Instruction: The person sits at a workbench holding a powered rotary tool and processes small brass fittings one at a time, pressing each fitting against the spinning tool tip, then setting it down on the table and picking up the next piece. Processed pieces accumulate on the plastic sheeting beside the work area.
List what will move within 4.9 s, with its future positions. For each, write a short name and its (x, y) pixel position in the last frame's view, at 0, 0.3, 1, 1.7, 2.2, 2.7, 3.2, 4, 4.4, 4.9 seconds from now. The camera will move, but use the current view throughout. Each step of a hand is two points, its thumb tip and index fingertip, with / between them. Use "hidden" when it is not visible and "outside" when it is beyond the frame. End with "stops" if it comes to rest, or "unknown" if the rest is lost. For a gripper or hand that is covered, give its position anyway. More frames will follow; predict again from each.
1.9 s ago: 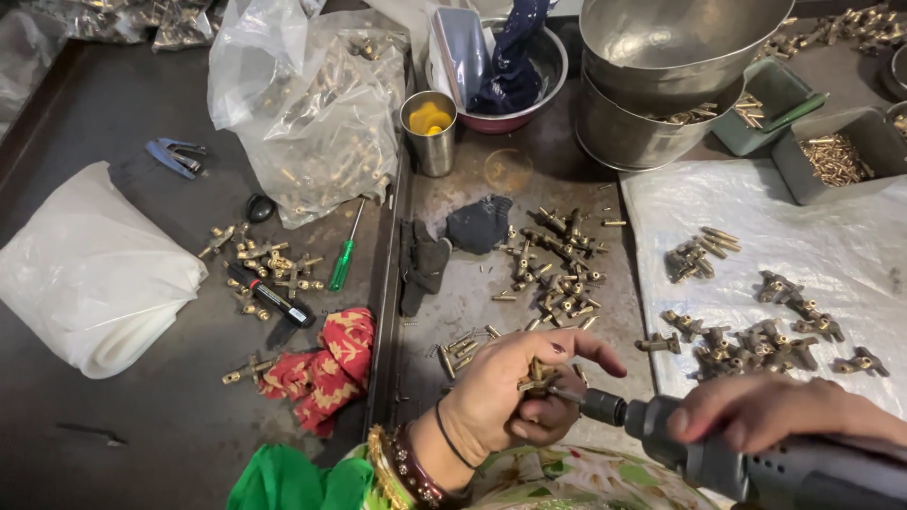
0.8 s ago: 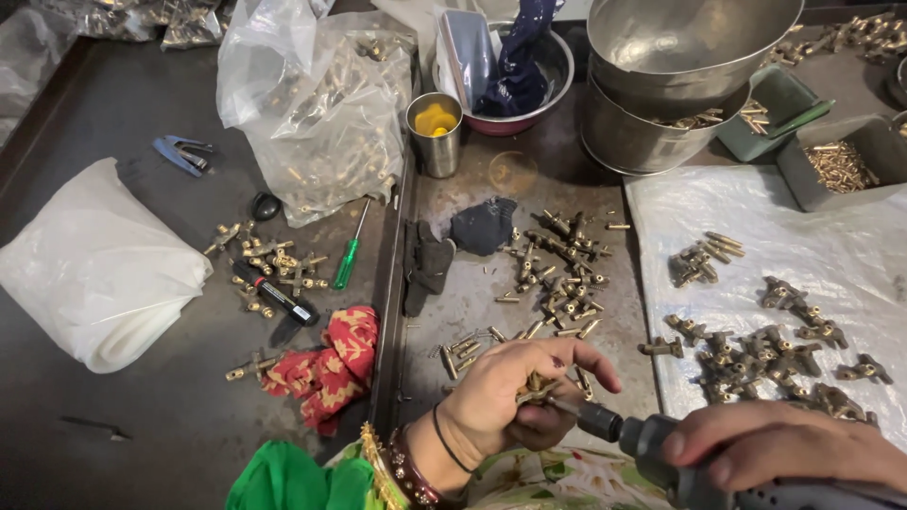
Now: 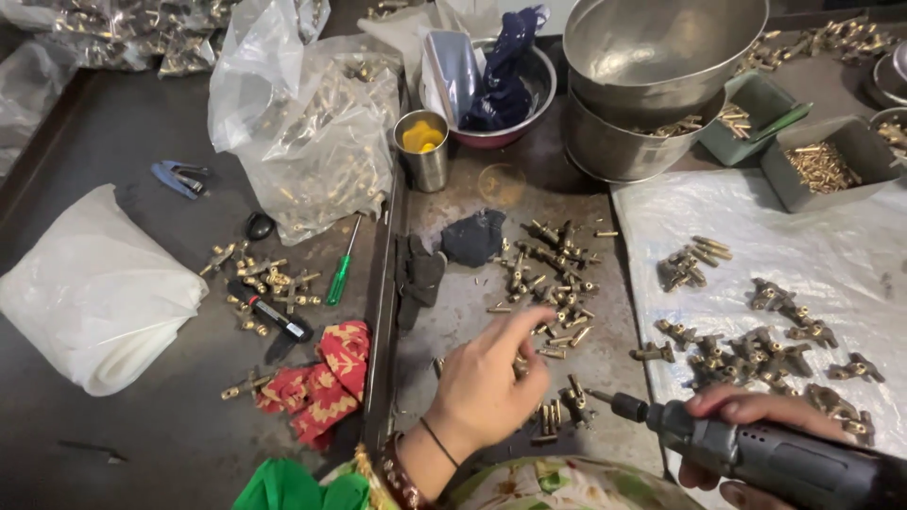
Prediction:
grey powered rotary tool: (765, 456) (763, 465) (746, 462) (757, 472) (767, 450) (748, 440) (743, 455) (708, 384) (706, 388) (715, 405)
brass valve fitting: (520, 366) hidden hidden (734, 274) stops
brass valve fitting: (514, 272) (514, 272) (514, 272) (527, 261) (496, 284) (534, 346) (533, 359) (511, 332) (513, 328) (520, 340)
left hand: (527, 349)/(542, 310) (521, 343)/(529, 312) (555, 356)/(547, 338) (533, 278)/(515, 263) (489, 287)/(501, 278) (532, 311)/(552, 313) (533, 329)/(549, 316) (505, 310)/(511, 294) (508, 309)/(513, 291) (514, 312)/(525, 302)
right hand: (723, 482)/(728, 413) (724, 489)/(719, 422) (726, 471)/(704, 427) (747, 471)/(712, 436) (728, 460)/(717, 408) (693, 468)/(698, 387) (678, 475)/(680, 398) (631, 383)/(645, 332) (624, 391)/(626, 335) (641, 428)/(655, 360)

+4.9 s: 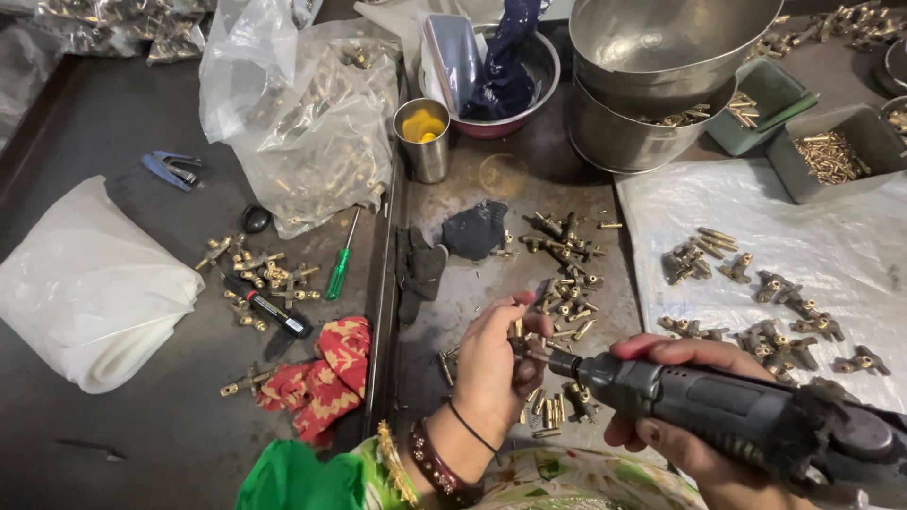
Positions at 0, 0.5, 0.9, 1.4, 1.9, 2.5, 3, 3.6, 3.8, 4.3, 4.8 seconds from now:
grey powered rotary tool: (723, 408) (737, 429) (739, 450) (626, 465) (619, 470) (769, 475) (803, 477) (776, 454) (749, 451) (735, 470) (760, 473)
brass valve fitting: (522, 341) (533, 357) (533, 363) (534, 377) (536, 395) hidden hidden hidden hidden hidden hidden
brass valve fitting: hidden hidden hidden hidden hidden hidden (587, 287) (552, 339) stops
left hand: (515, 309)/(527, 298) (525, 326)/(531, 318) (530, 332)/(535, 323) (540, 344)/(550, 333) (538, 356)/(551, 350) (571, 325)/(571, 304) (579, 303)/(579, 281) (556, 316)/(565, 308) (556, 320)/(568, 305) (548, 319)/(560, 302) (546, 320)/(553, 305)
right hand: (646, 431)/(660, 361) (666, 451)/(685, 378) (656, 462)/(671, 394) outside/(637, 504) outside (720, 481)/(718, 431) (757, 484)/(754, 433) (700, 474)/(714, 399) (672, 470)/(685, 399) (660, 469)/(669, 408) (672, 465)/(691, 407)

